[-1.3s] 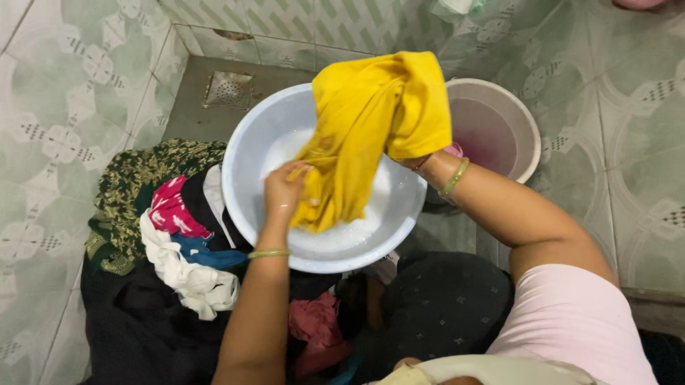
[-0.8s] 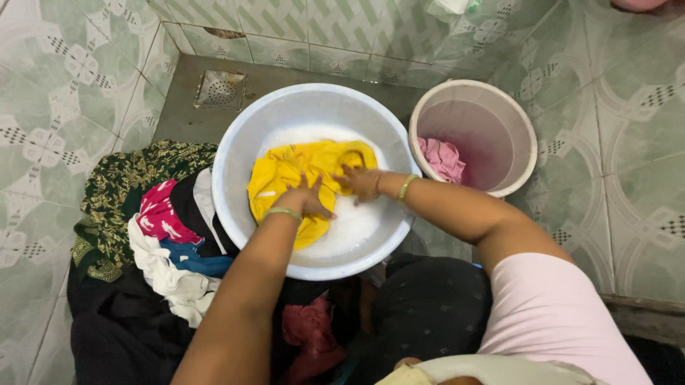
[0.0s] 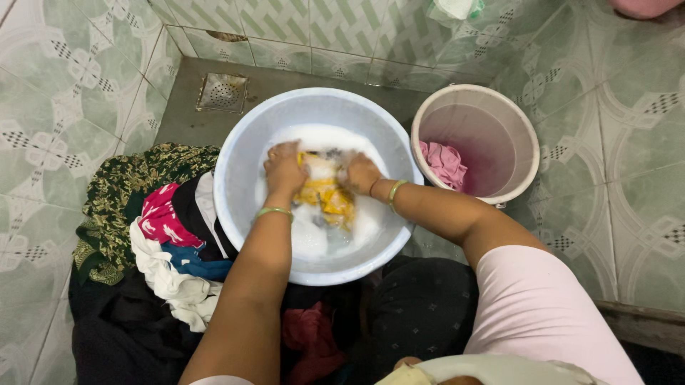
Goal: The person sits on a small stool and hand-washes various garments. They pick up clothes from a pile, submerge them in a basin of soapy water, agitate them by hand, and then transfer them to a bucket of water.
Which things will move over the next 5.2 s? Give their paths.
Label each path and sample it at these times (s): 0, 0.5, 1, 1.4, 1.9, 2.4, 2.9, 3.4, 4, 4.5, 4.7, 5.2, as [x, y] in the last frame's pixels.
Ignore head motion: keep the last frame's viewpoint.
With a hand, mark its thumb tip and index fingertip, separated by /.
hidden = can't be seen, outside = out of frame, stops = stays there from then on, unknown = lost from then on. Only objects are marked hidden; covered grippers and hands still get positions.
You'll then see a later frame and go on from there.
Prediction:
yellow garment: [324, 195] [320, 197] [316, 199] [308, 214] [319, 163] [313, 148] [331, 158] [324, 178] [393, 114] [434, 147] stops
black and white striped garment: [200, 214] [200, 214] [200, 214] [200, 214] [200, 214] [200, 214] [200, 214] [200, 214] [200, 214] [202, 214] [190, 225] [154, 89]
left hand: [307, 165]/[299, 139] [330, 220]/[325, 214] [319, 186]/[303, 150] [331, 207]/[327, 200] [281, 153]/[294, 135] [275, 135]/[314, 130] [330, 163]/[319, 130] [300, 145]/[321, 141] [218, 181]/[217, 170] [206, 225]/[196, 224] [138, 234]/[144, 232] [5, 106]/outside
right hand: [341, 179]/[344, 158] [359, 225]/[363, 222] [334, 209]/[332, 171] [353, 219]/[361, 214] [326, 169]/[319, 156] [331, 152]/[317, 122] [345, 130]/[326, 133] [322, 160]/[320, 149] [424, 81]/[417, 79] [431, 106]/[427, 96] [379, 146]/[375, 134] [363, 193]/[357, 178]

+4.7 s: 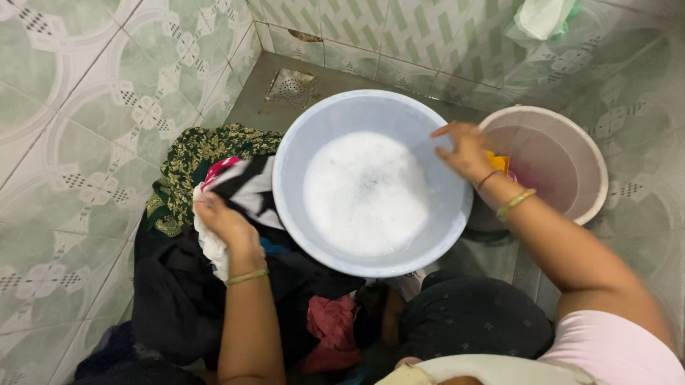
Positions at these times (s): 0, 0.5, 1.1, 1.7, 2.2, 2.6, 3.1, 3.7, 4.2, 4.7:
black and white striped garment: [249, 192] [272, 56] [338, 181] [368, 185] [378, 186] [367, 176] [364, 193] [372, 141] [380, 125] [368, 126]
left hand: [208, 190]/[212, 190] [176, 49]/outside [306, 198]/[294, 170] [359, 214]/[367, 181] [357, 170]/[356, 164] [352, 176]/[359, 139] [368, 198]/[361, 191] [342, 130]/[361, 113] [341, 114]/[379, 114] [361, 120]/[354, 113]
right hand: [436, 151]/[434, 139] [410, 195]/[407, 180] [423, 195]/[415, 179] [390, 229]/[382, 199] [392, 197]/[394, 195] [381, 204]/[375, 175] [384, 207]/[386, 190] [385, 147]/[380, 140] [407, 129]/[397, 107] [413, 116]/[382, 123]

